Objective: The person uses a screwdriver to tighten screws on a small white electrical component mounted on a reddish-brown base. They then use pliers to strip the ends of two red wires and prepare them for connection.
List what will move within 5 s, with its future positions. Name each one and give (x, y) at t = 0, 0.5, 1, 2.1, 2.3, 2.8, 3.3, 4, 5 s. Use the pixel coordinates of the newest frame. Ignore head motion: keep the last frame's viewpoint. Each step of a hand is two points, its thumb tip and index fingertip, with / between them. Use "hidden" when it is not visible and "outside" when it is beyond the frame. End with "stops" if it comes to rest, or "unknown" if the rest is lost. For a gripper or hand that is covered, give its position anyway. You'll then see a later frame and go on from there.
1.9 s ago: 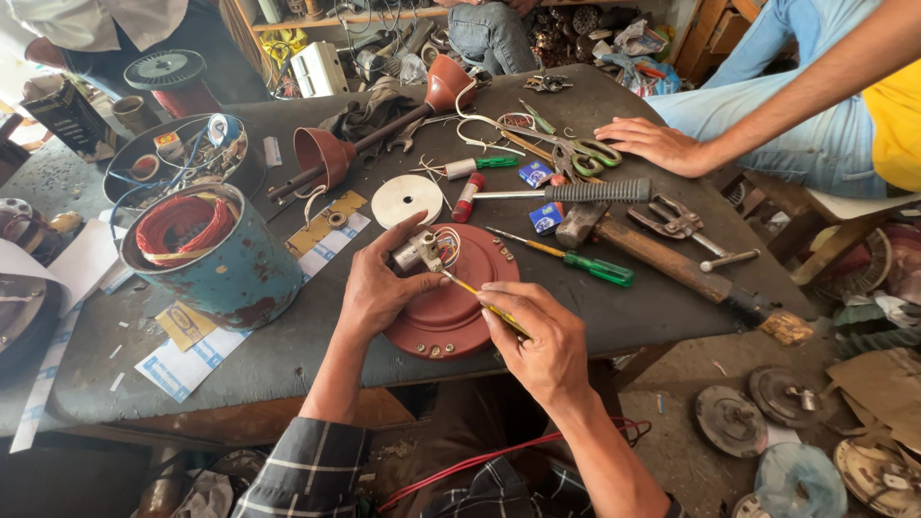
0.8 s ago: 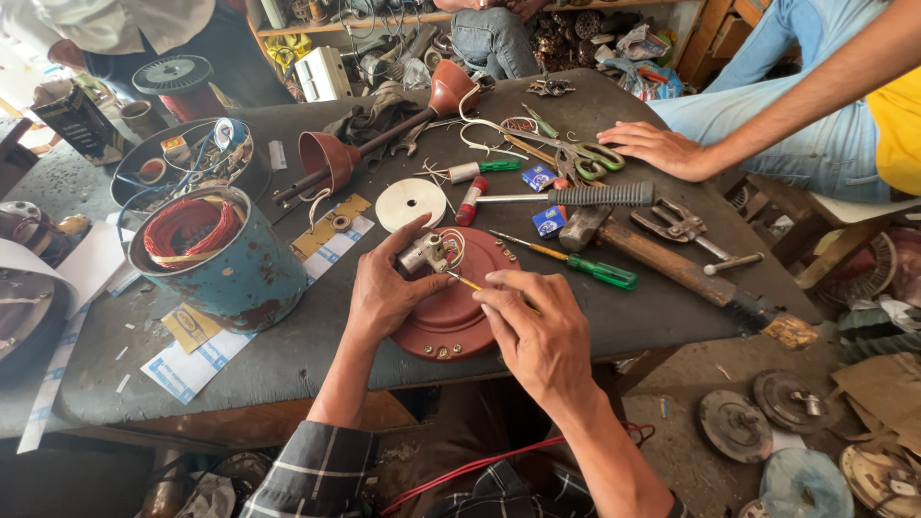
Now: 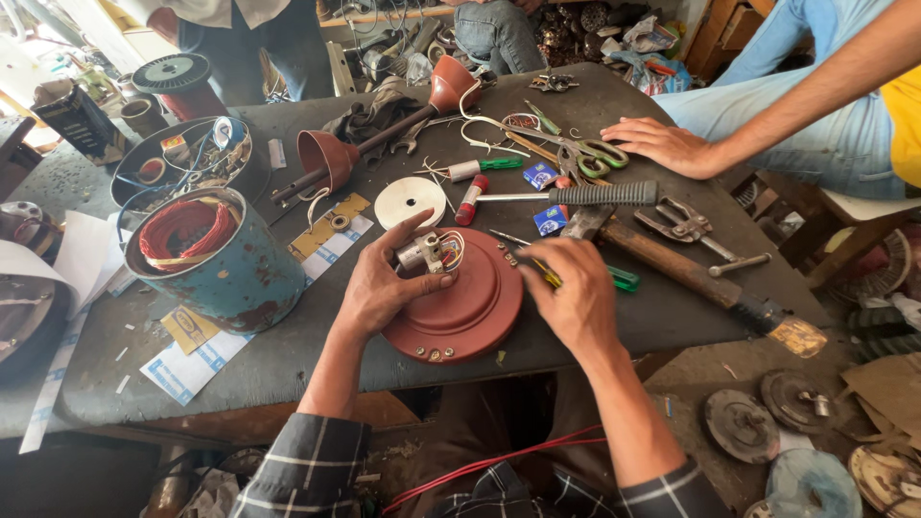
yellow-handled screwdriver: (545, 270) (578, 276) (578, 276) (578, 276) (578, 276) (567, 263) (567, 273) (500, 301) (502, 301)
left hand: (453, 285)/(432, 211) (445, 290)/(441, 207) (441, 291)/(446, 209) (446, 293)/(458, 181) (444, 296)/(477, 196) (452, 295)/(478, 203) (454, 294)/(477, 196) (456, 291)/(471, 197) (454, 288)/(474, 214)
right hand: (524, 269)/(527, 250) (451, 271)/(452, 258) (450, 273)/(456, 261) (456, 269)/(454, 255) (456, 271)/(454, 254) (553, 260)/(552, 249) (570, 289)/(570, 260) (493, 308)/(492, 285) (493, 305)/(493, 285)

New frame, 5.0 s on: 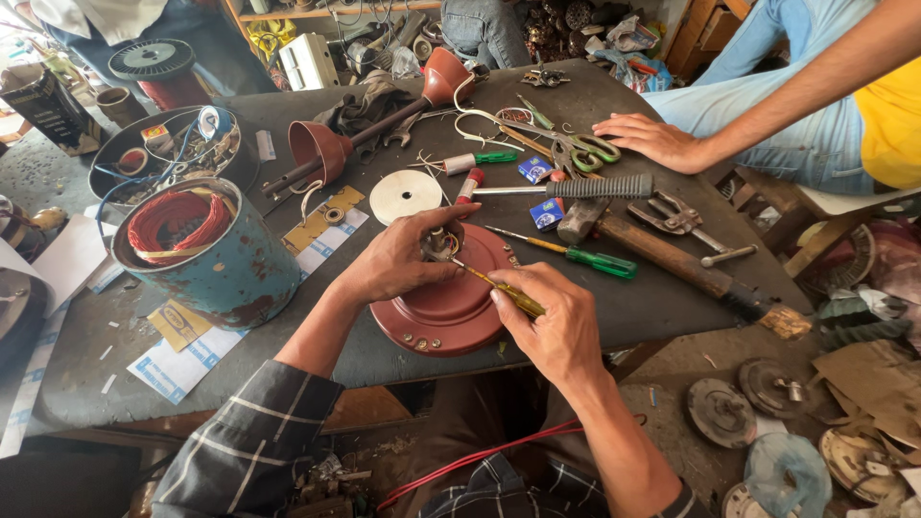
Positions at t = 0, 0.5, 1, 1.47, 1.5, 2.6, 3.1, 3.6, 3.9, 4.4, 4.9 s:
yellow-handled screwdriver: (505, 289) (498, 276) (494, 279) (488, 274) (486, 272) (491, 283) (476, 275) (479, 275) (496, 278) (488, 274) (472, 264)
right hand: (496, 293)/(496, 273) (489, 279)/(495, 269) (486, 290)/(493, 270) (482, 281)/(489, 265) (482, 278)/(492, 265) (478, 291)/(484, 267) (479, 282)/(482, 271) (478, 289)/(481, 269) (483, 282)/(485, 263) (482, 281)/(480, 257) (475, 281)/(475, 256)

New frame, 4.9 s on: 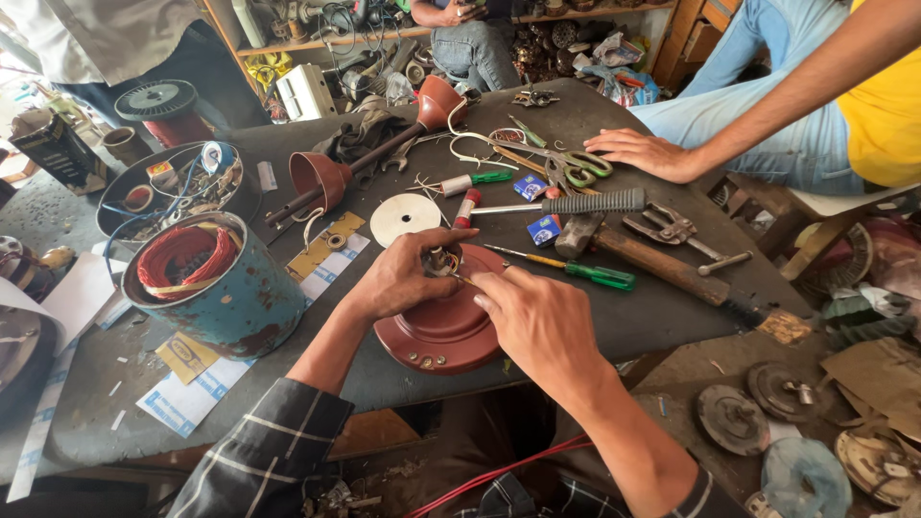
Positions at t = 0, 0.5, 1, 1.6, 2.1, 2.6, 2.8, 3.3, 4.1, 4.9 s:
yellow-handled screwdriver: (473, 285) (497, 291) (494, 288) (504, 285) (523, 279) (488, 285) (471, 285) (462, 274) (468, 282) (468, 282)
reddish-brown fan motor with white capacitor: (442, 309) (444, 308) (445, 309) (446, 310) (450, 309) (457, 315) (457, 322) (453, 326) (435, 320) (435, 320)
pair of red wires: (504, 469) (504, 469) (504, 469) (504, 469) (504, 469) (504, 469) (504, 469) (504, 469) (504, 469) (319, 500)
left hand: (453, 288)/(473, 231) (452, 294)/(479, 231) (453, 294)/(484, 234) (454, 295)/(484, 236) (454, 296)/(484, 231) (463, 292)/(405, 215) (457, 297)/(387, 216) (453, 294)/(371, 213) outside outside
right hand: (478, 301)/(476, 277) (479, 295)/(484, 275) (481, 294)/(484, 275) (487, 288)/(492, 271) (511, 284)/(515, 262) (482, 293)/(476, 269) (461, 294)/(455, 269) (438, 277)/(443, 235) outside (376, 495)/(370, 494)

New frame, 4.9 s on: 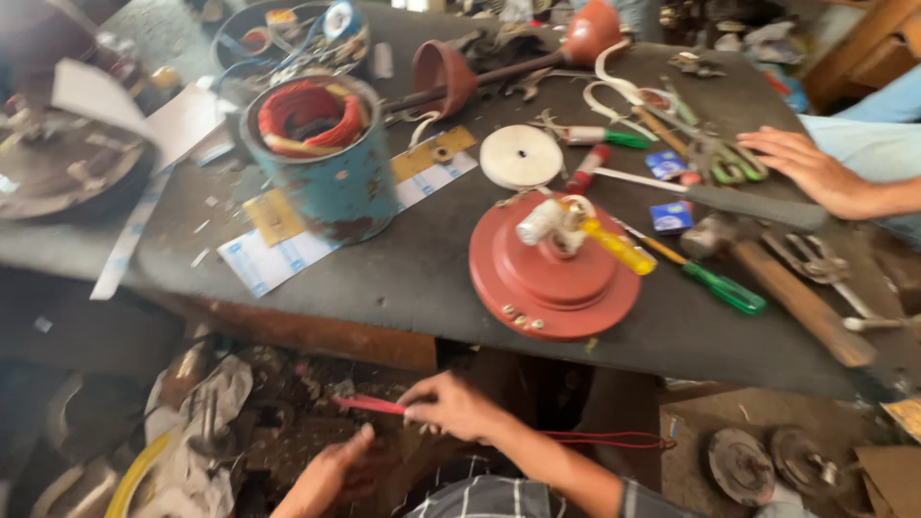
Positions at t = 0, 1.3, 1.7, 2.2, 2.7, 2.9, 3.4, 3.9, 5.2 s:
yellow-handled screwdriver: (610, 242) (610, 242) (610, 242) (610, 242) (592, 244) (591, 248) (580, 248) (608, 240) (598, 247)
reddish-brown fan motor with white capacitor: (554, 265) (554, 265) (554, 265) (554, 265) (554, 265) (554, 265) (532, 269) (537, 263) (531, 272)
pair of red wires: (396, 409) (138, 481) (122, 488) (254, 406) (325, 315) (356, 290) (386, 273) (409, 269) (427, 287)
left hand: (366, 428)/(388, 447) (264, 447)/(314, 435) (243, 439)/(275, 407) (282, 432)/(311, 409) (351, 331)/(363, 295) (373, 310)/(385, 281) (399, 295)/(409, 292) (417, 288)/(423, 285) (439, 300)/(451, 289)
right hand: (409, 414)/(402, 410) (262, 424)/(264, 426) (295, 465)/(302, 455) (431, 438)/(421, 420) (612, 273)/(606, 252) (606, 261)/(588, 270) (599, 235)/(575, 269) (631, 220)/(601, 261) (621, 228)/(590, 271)

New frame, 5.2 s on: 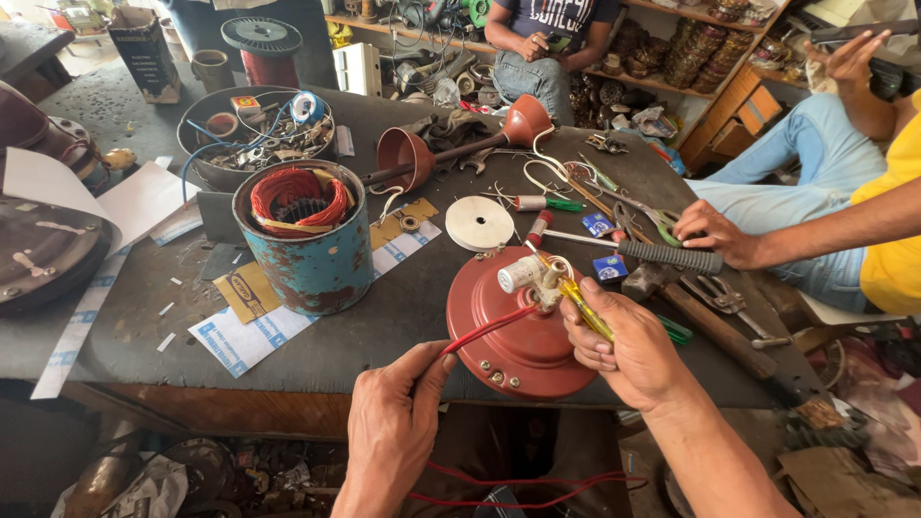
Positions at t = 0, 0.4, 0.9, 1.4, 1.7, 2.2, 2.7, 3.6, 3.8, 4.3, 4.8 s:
yellow-handled screwdriver: (576, 296) (573, 298) (570, 304) (567, 303) (563, 304) (562, 305) (560, 306) (561, 309) (556, 309) stops
pair of red wires: (460, 341) (458, 334) (466, 337) (470, 331) (469, 335) (474, 333) (478, 339) (479, 342) (477, 341) (479, 343) (474, 336)
left hand: (449, 353)/(455, 342) (441, 347)/(445, 342) (452, 348)/(453, 333) (457, 345)/(450, 315) (459, 353)/(454, 323) (462, 349)/(460, 329) (465, 353)/(460, 354) (466, 348)/(461, 363) (463, 353)/(453, 372) (467, 356)/(454, 380) (461, 343)/(449, 367)
right hand: (593, 280)/(570, 318) (589, 282)/(569, 317) (584, 287)/(565, 319) (584, 286)/(564, 322) (582, 287)/(561, 316) (574, 290)/(557, 325) (572, 291)/(558, 326) (573, 293)/(562, 333) (567, 292)/(557, 331) stops

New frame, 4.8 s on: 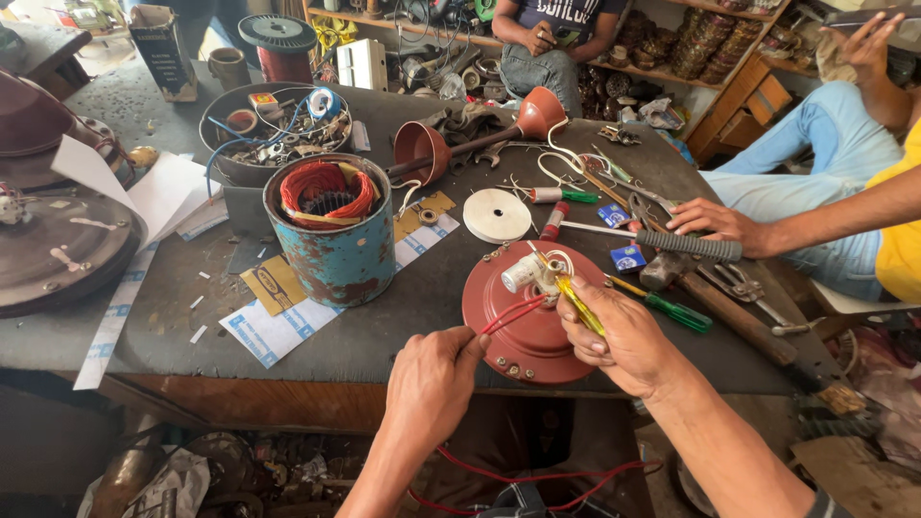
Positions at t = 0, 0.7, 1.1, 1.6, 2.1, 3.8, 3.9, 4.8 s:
yellow-handled screwdriver: (573, 296) (571, 297) (572, 291) (571, 288) (621, 271) (559, 222) (618, 203) outside
reddish-brown fan motor with white capacitor: (531, 312) (528, 313) (527, 311) (529, 308) (531, 305) (350, 279) stops
pair of red wires: (498, 322) (502, 323) (504, 323) (503, 320) (447, 319) (307, 322) (348, 320) (498, 310)
left hand: (486, 330)/(474, 353) (491, 333)/(480, 350) (495, 333)/(482, 356) (493, 332)/(481, 355) (426, 344)/(439, 363) (371, 325)/(376, 345) (370, 324)/(374, 344) (485, 328)/(497, 355)
right hand: (584, 279)/(574, 317) (574, 274)/(567, 324) (574, 266)/(581, 320) (575, 268)/(566, 311) (570, 265)/(558, 304) (448, 350)/(441, 305) (478, 334)/(474, 286) (628, 337)/(622, 324)

